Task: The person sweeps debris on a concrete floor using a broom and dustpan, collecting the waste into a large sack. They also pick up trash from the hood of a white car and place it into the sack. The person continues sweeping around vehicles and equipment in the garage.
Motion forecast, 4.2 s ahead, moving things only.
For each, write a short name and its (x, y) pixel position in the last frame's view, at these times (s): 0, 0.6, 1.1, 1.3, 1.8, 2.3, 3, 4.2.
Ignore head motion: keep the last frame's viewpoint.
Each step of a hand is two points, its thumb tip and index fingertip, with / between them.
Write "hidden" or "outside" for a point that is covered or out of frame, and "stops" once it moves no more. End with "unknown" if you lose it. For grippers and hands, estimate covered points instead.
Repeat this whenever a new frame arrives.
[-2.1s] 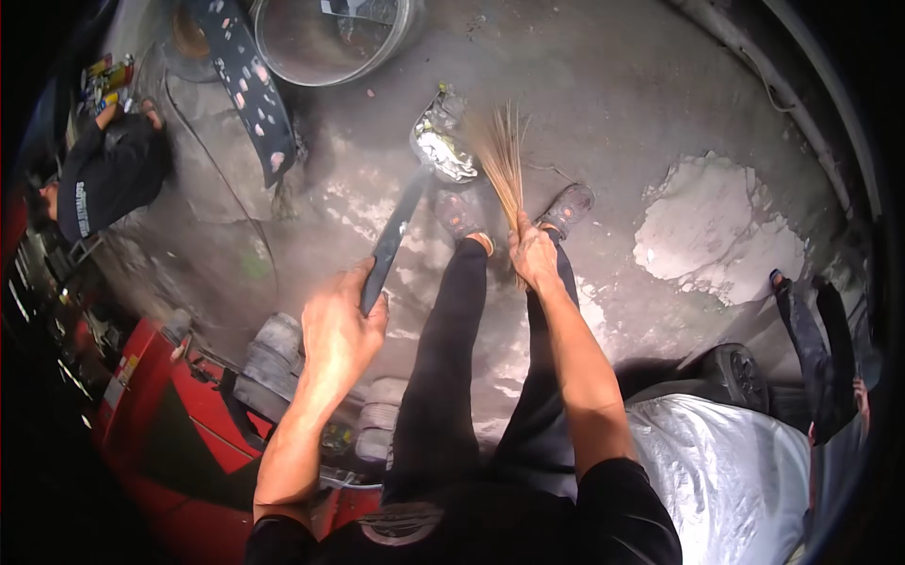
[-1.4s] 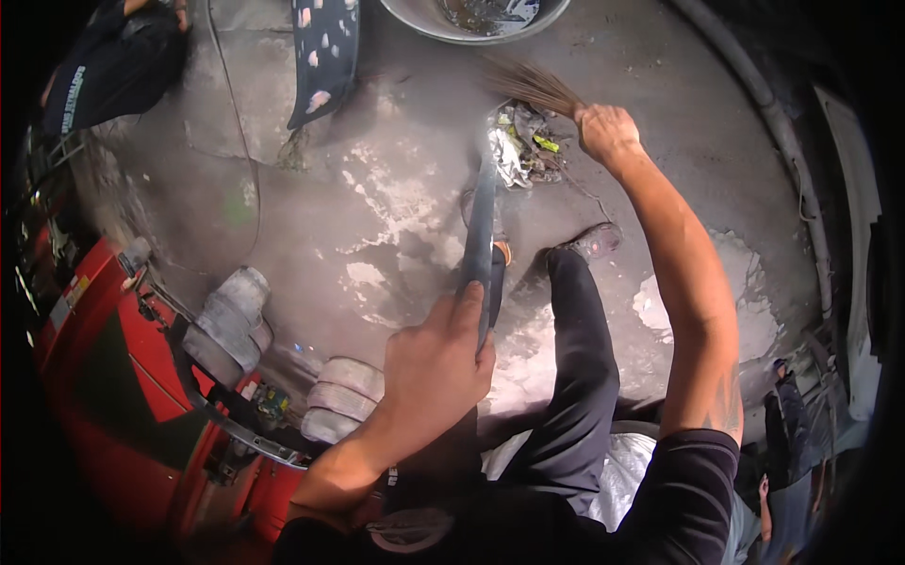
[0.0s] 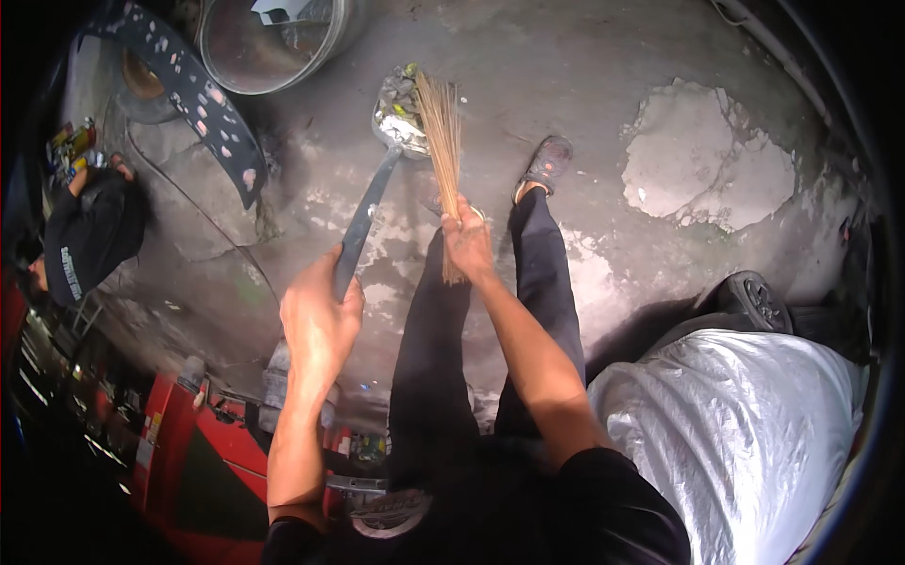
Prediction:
stick broom: (444, 162) (445, 168) (500, 103) (468, 100) (424, 165) (468, 180) (425, 240) (194, 329)
gray long-handled dustpan: (392, 158) (384, 162) (373, 168) (381, 158) (377, 179) (422, 219) (327, 436) (175, 411)
pile of paper and tape scraps: (403, 113) (408, 111) (388, 115) (403, 113) (370, 139) (406, 167) (230, 522) (153, 443)
left hand: (351, 282)/(335, 250) (343, 282)/(329, 251) (351, 286)/(328, 259) (352, 283)/(331, 252) (330, 325)/(323, 291) (365, 391)/(364, 353) (416, 522)/(393, 492) (208, 449)/(204, 438)
right hand: (452, 218)/(459, 197) (438, 200)/(440, 188) (528, 163)/(531, 132) (485, 135)/(488, 120) (446, 207)/(453, 203) (503, 234)/(507, 226) (527, 284)/(529, 260) (191, 322)/(193, 312)

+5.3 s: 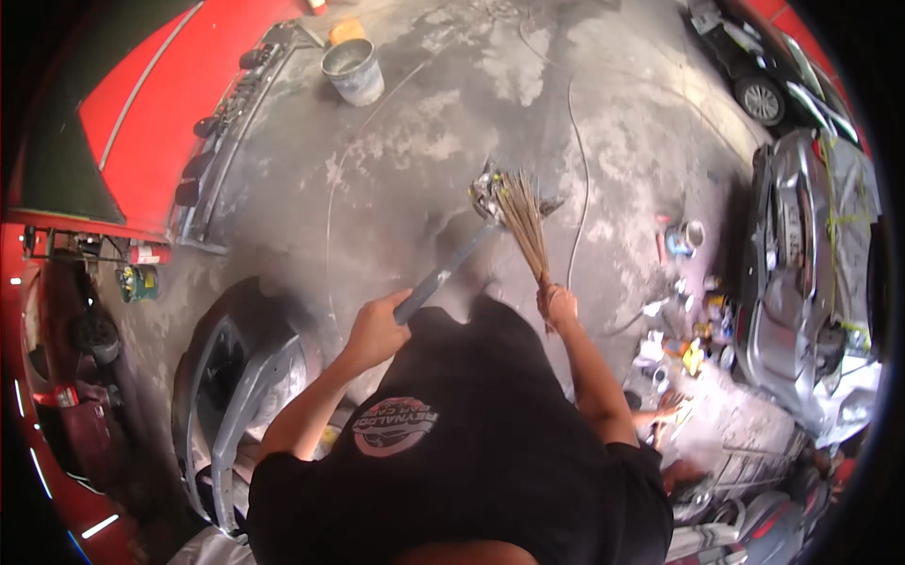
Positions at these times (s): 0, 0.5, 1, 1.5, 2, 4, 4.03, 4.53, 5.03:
stick broom: (530, 240) (515, 93) (503, 13) outside outside outside outside outside outside
gray long-handled dustpan: (486, 233) (472, 38) outside outside outside outside outside outside outside
pile of paper and tape scraps: (492, 195) (473, 20) outside outside outside outside outside outside outside
left hand: (402, 326)/(410, 290) (411, 85)/(420, 72) outside outside outside outside outside outside outside
right hand: (538, 300)/(543, 278) (535, 125)/(539, 126) (515, 35)/(518, 32) outside outside outside outside outside outside

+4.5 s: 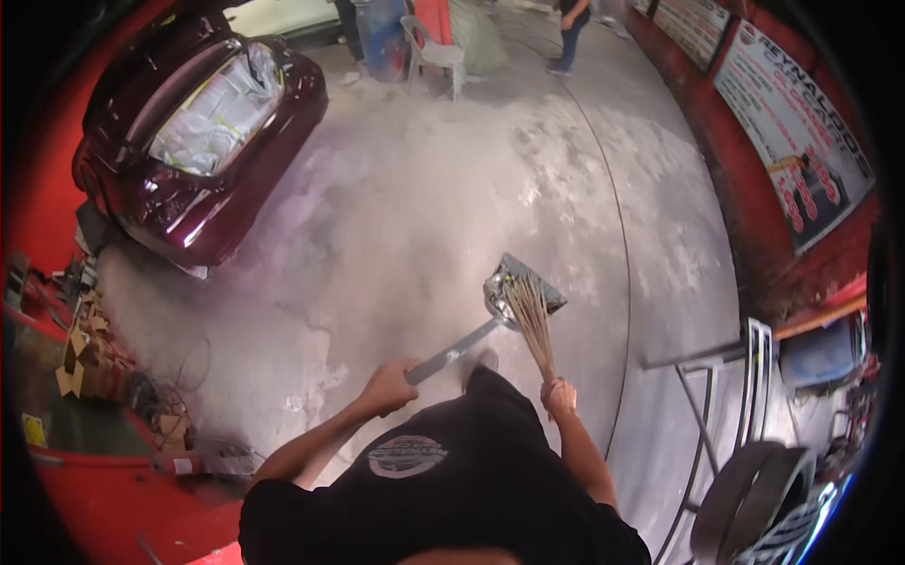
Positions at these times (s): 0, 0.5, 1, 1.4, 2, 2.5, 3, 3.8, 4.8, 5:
stick broom: (534, 332) (536, 208) (545, 129) (539, 91) (532, 56) (522, 27) (504, 6) (472, 9) (484, 19) (484, 21)
gray long-handled dustpan: (493, 325) (505, 154) (523, 87) (521, 54) (515, 24) (512, 5) outside (478, 17) (472, 13) (472, 13)
pile of paper and tape scraps: (505, 295) (508, 136) (529, 78) (521, 46) (514, 19) (508, 1) outside hidden hidden hidden
left hand: (413, 393)/(430, 366) (462, 191)/(464, 186) (485, 98)/(486, 99) (499, 59)/(495, 63) (501, 29)/(499, 32) (509, 10)/(503, 13) outside/(492, 0) (511, 12)/(512, 14) stops
right hand: (543, 383)/(551, 385) (555, 240)/(561, 246) (559, 149)/(560, 144) (558, 104)/(555, 101) (549, 64)/(547, 63) (539, 34)/(535, 30) (520, 12)/(515, 8) (484, 9)/(476, 8) (495, 18)/(492, 21) (496, 20)/(494, 22)

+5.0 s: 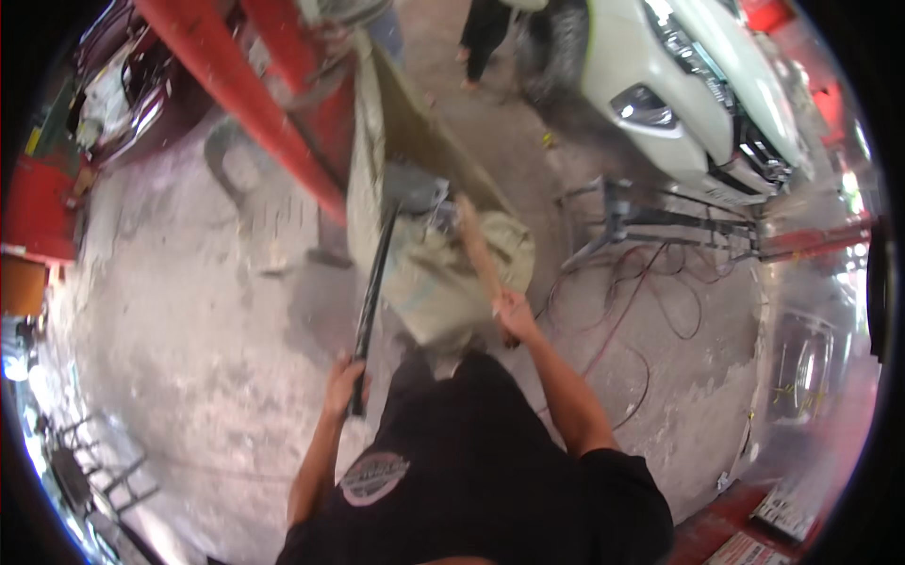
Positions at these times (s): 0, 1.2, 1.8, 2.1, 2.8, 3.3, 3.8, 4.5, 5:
stick broom: (481, 261) (493, 205) (542, 217) (508, 232) (543, 254) (539, 252) (557, 249) (529, 247) (540, 248)
gray long-handled dustpan: (389, 229) (384, 246) (384, 251) (370, 264) (396, 252) (398, 264) (407, 256) (427, 257) (445, 265)
large olive woven sack: (436, 226) (436, 226) (436, 229) (434, 236) (441, 248) (442, 246) (458, 254) (452, 226) (468, 235)
left hand: (361, 364)/(363, 370) (370, 404)/(373, 401) (376, 396)/(379, 397) (364, 394)/(367, 397) (376, 382)/(380, 386) (362, 339)/(365, 353) (355, 360)/(362, 375) (379, 365)/(383, 377) (365, 433)/(358, 426)
right hand: (495, 302)/(493, 295) (503, 259)/(511, 252) (527, 262)/(525, 256) (508, 296)/(503, 294) (520, 320)/(521, 322) (512, 329)/(512, 329) (530, 326)/(529, 324) (516, 323)/(515, 323) (530, 314)/(530, 314)

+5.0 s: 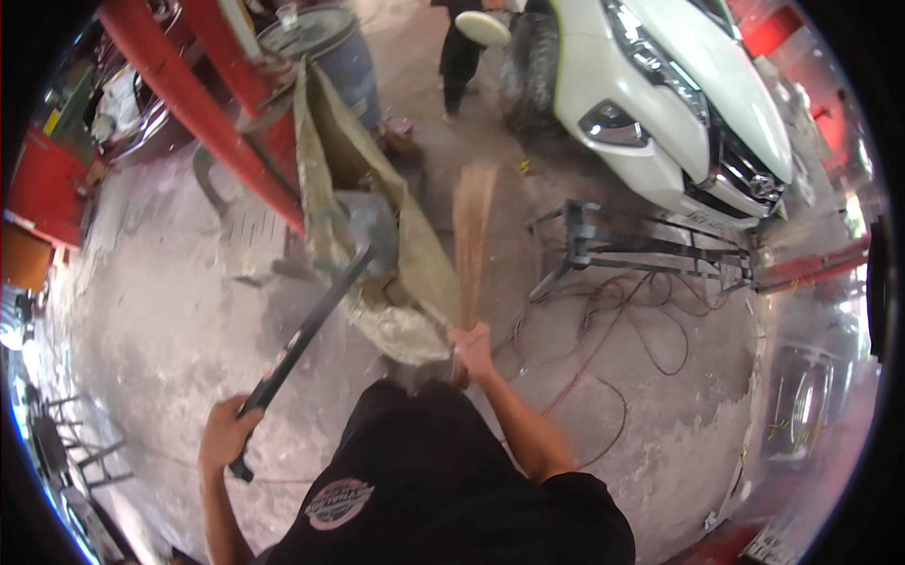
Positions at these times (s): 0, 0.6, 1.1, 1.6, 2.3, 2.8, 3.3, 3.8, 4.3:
stick broom: (470, 266) (478, 251) (470, 252) (478, 234) (440, 214) (376, 224) (486, 204) (543, 235) (510, 264)
gray long-handled dustpan: (353, 273) (322, 273) (364, 245) (419, 224) (374, 262) (341, 288) (401, 222) (470, 223) (459, 245)
large olive woven sack: (382, 247) (364, 266) (365, 281) (351, 257) (311, 271) (311, 271) (311, 271) (349, 229) (366, 203)
left hand: (260, 412)/(260, 407) (294, 429)/(309, 427) (299, 442)/(304, 431) (358, 370)/(356, 347) (316, 427)/(312, 401) (330, 400)/(320, 366) (357, 561)/(308, 536) (303, 153)/(296, 151) (335, 94)/(331, 102)
right hand: (454, 332)/(456, 333) (463, 320)/(466, 320) (455, 317)/(459, 318) (440, 309)/(445, 299) (404, 314)/(406, 302) (362, 301)/(363, 271) (461, 261)/(454, 249) (503, 277)/(499, 264) (467, 294)/(471, 285)

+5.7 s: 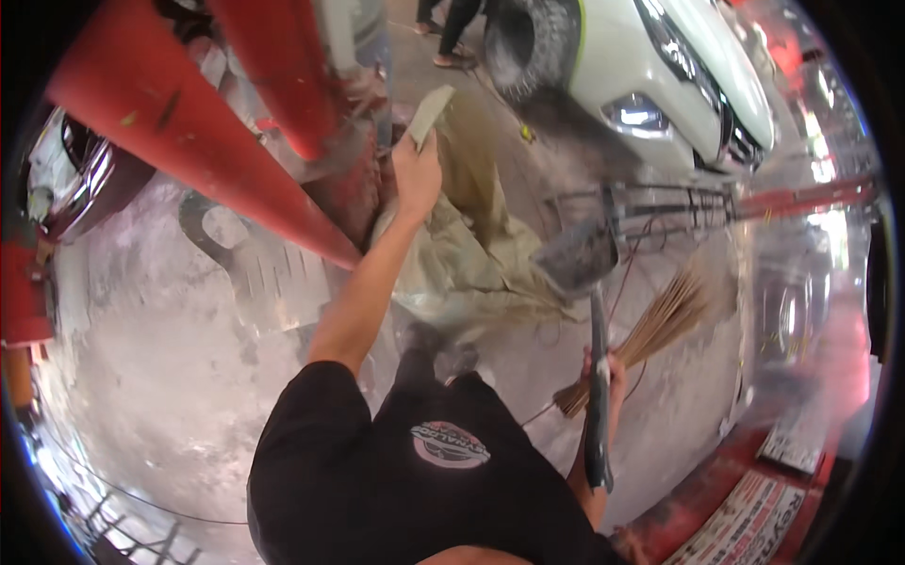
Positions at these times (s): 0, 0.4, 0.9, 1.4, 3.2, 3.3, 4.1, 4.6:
stick broom: (643, 336) (617, 282) (481, 225) (486, 238) (279, 429) (268, 450) (96, 419) (63, 386)
gray long-handled dustpan: (597, 304) (567, 295) (459, 303) (465, 311) (239, 523) (233, 518) (193, 510) (147, 503)
large olive woven sack: (464, 240) (458, 263) (495, 272) (506, 289) (312, 453) (307, 460) (197, 452) (133, 436)
left hand: (430, 135)/(429, 124) (429, 286)/(430, 269) (459, 331)/(459, 307) (465, 340)/(463, 323) outside/(297, 563) outside/(290, 564) (234, 549)/(229, 545) (173, 524)/(174, 522)
right hand: (612, 355)/(606, 346) (573, 311)/(572, 300) (454, 297)/(456, 284) (445, 312)/(441, 301) (306, 454)/(312, 444) (286, 457)/(291, 449) (136, 425)/(140, 416) (90, 405)/(95, 401)

